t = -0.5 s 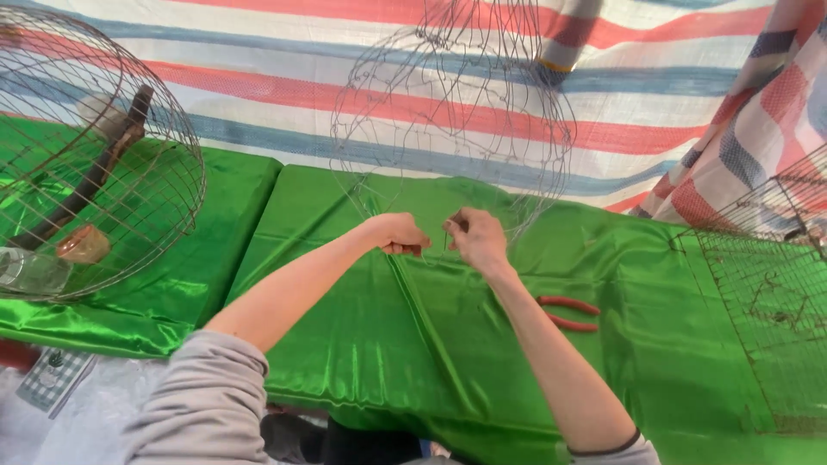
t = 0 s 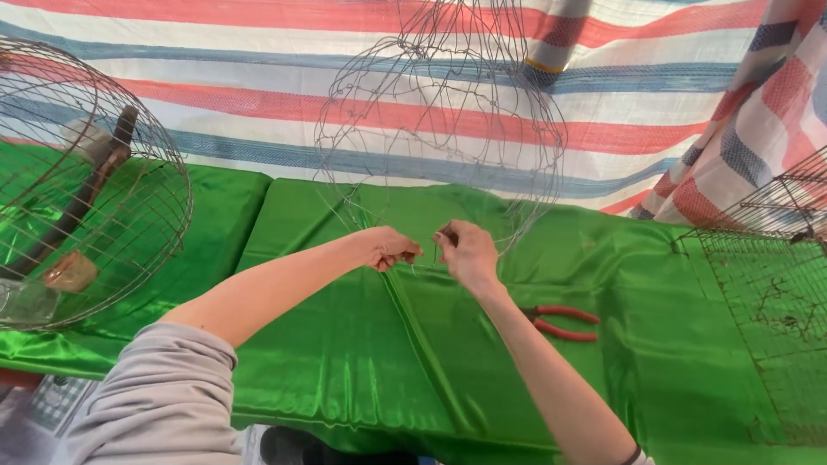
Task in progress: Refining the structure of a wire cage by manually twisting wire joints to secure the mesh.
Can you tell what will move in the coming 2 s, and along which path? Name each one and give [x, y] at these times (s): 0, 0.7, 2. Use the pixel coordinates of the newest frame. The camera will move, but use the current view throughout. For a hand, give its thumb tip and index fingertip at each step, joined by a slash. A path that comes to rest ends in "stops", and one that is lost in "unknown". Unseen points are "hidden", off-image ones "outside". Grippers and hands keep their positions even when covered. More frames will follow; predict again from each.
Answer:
left hand: [418, 249]/[409, 262] [407, 263]/[413, 274] [377, 269]/[382, 274]

